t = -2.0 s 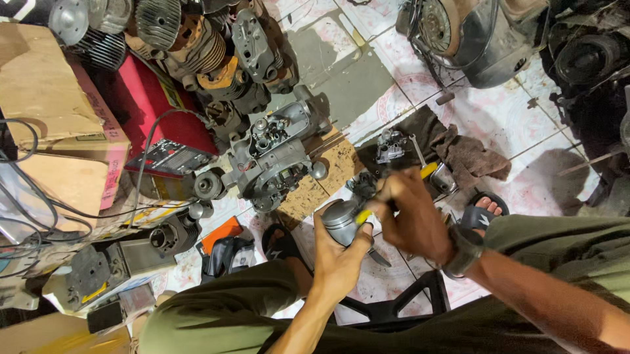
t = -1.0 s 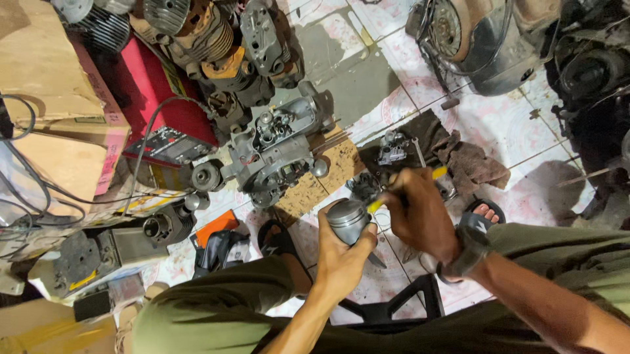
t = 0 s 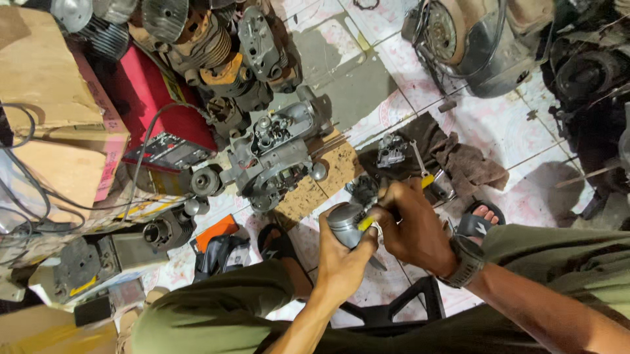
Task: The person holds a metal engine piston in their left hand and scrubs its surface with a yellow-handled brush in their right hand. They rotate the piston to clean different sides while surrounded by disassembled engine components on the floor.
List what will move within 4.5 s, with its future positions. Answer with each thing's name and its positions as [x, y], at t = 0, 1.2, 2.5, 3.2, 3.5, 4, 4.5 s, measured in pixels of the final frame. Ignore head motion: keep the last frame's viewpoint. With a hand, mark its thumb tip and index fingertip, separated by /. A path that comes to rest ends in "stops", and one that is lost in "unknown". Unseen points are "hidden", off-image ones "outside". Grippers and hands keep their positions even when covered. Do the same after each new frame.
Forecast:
yellow-handled brush: [396, 203] [406, 193] [405, 196] [400, 201] [400, 200] [405, 192] [407, 192]
left hand: [372, 232]/[351, 212] [378, 236]/[319, 209] [381, 236]/[313, 218] stops
right hand: [377, 208]/[386, 213] [387, 198]/[390, 205] [396, 205]/[391, 208] [385, 207]/[382, 215] [380, 207]/[386, 212] [387, 199]/[388, 205] [383, 198]/[394, 204]

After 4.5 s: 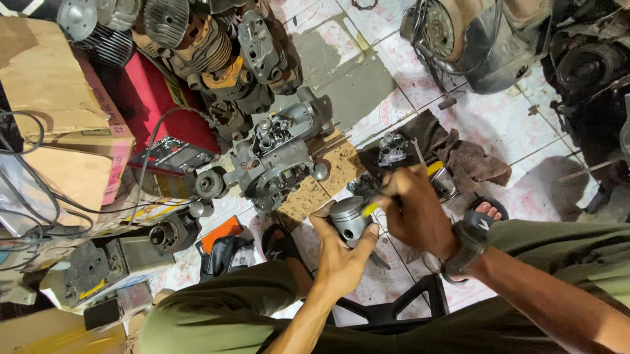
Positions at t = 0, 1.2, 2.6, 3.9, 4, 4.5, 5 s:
yellow-handled brush: [402, 189] [398, 194] [394, 191] [391, 196] [397, 189] stops
left hand: [374, 229]/[309, 218] [321, 212]/[336, 195] [315, 213]/[315, 204] [318, 212]/[308, 204] [307, 215]/[308, 208] [313, 211]/[308, 206] [315, 212]/[310, 208]
right hand: [379, 195]/[389, 201] [382, 204]/[385, 202] [373, 206]/[382, 210] [368, 214]/[377, 215] [377, 206]/[386, 207] [375, 206]/[384, 203] [375, 209]/[383, 211]

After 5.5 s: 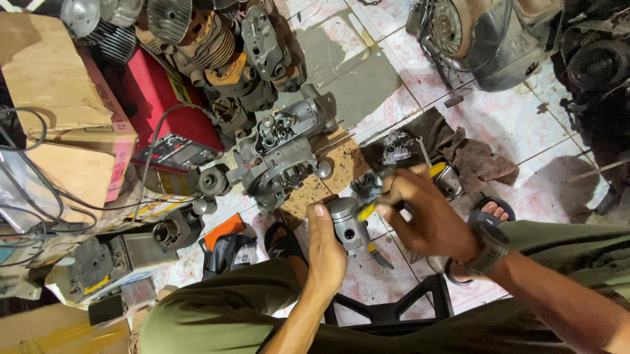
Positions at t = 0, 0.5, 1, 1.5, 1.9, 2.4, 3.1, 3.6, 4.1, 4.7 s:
left hand: [317, 211]/[311, 206] [317, 214]/[307, 210] [317, 214]/[307, 207] [319, 214]/[305, 210] [323, 215]/[310, 208] [319, 212]/[335, 193] [314, 210]/[350, 203] [310, 210]/[356, 229] [308, 208]/[349, 200] [309, 212]/[341, 198]
right hand: [381, 208]/[387, 209] [380, 208]/[385, 209] [380, 204]/[389, 202] [380, 205]/[390, 210] [376, 213]/[382, 210] [392, 197]/[400, 192] [376, 211]/[383, 213] [379, 205]/[391, 206] [381, 204]/[391, 212] [382, 213]/[392, 223]

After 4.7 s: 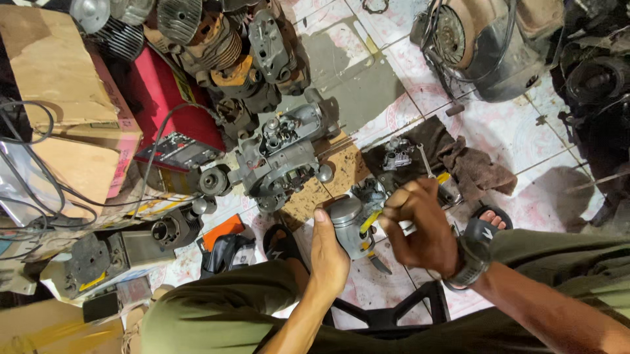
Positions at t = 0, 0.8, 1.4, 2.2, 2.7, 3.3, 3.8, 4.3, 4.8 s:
yellow-handled brush: [404, 202] [412, 203] [418, 195] [422, 194] [415, 199] [420, 200] [409, 202] [413, 207] [436, 189]
left hand: [316, 213]/[346, 200] [319, 210]/[341, 205] [323, 212]/[344, 204] [321, 213]/[324, 205] [325, 210]/[346, 198] [326, 215]/[340, 204] [327, 213]/[359, 206] [324, 217]/[354, 212] [313, 213]/[362, 213]
right hand: [387, 216]/[397, 226] [397, 212]/[394, 206] [393, 211]/[401, 211] [400, 201]/[401, 213] [399, 204]/[395, 218] [405, 209]/[398, 221] [397, 210]/[388, 221] [403, 218]/[393, 224] [417, 204]/[419, 197]

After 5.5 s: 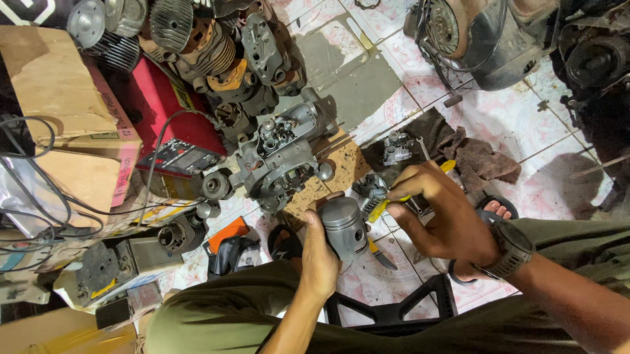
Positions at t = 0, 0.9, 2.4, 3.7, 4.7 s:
yellow-handled brush: [411, 191] [395, 196] [401, 189] [404, 193] [408, 192]
left hand: [307, 216]/[325, 196] [311, 213]/[338, 206] [305, 220]/[311, 193] [304, 213]/[319, 194] [307, 215]/[317, 198]
right hand: [393, 210]/[394, 198] [377, 214]/[388, 208] [378, 202]/[392, 205] [384, 207]/[388, 210] [409, 206]/[394, 213]

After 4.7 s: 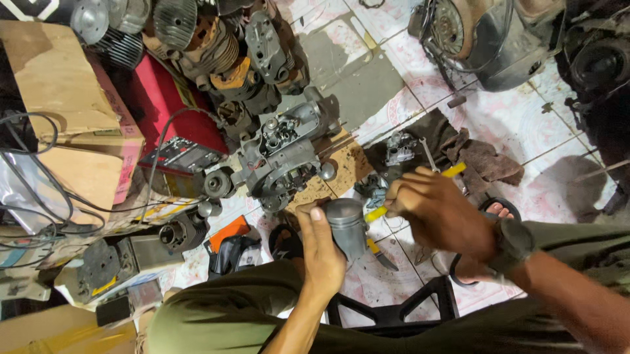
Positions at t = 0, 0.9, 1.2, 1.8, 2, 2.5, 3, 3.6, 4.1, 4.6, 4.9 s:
left hand: [312, 215]/[322, 198] [316, 210]/[328, 199] [311, 213]/[308, 188] [314, 212]/[306, 187] [315, 214]/[312, 192] [316, 213]/[301, 201] [319, 215]/[318, 191] [316, 213]/[303, 193] [312, 210]/[305, 204] [319, 212]/[333, 206] [320, 216]/[343, 195]
right hand: [415, 207]/[400, 213] [390, 208]/[400, 220] [412, 212]/[397, 218] [411, 211]/[392, 213] [414, 209]/[395, 213] [411, 207]/[393, 212] [397, 207]/[392, 218] [405, 206]/[389, 216] [388, 208]/[391, 206] [398, 215]/[399, 202] [389, 218]/[388, 207]

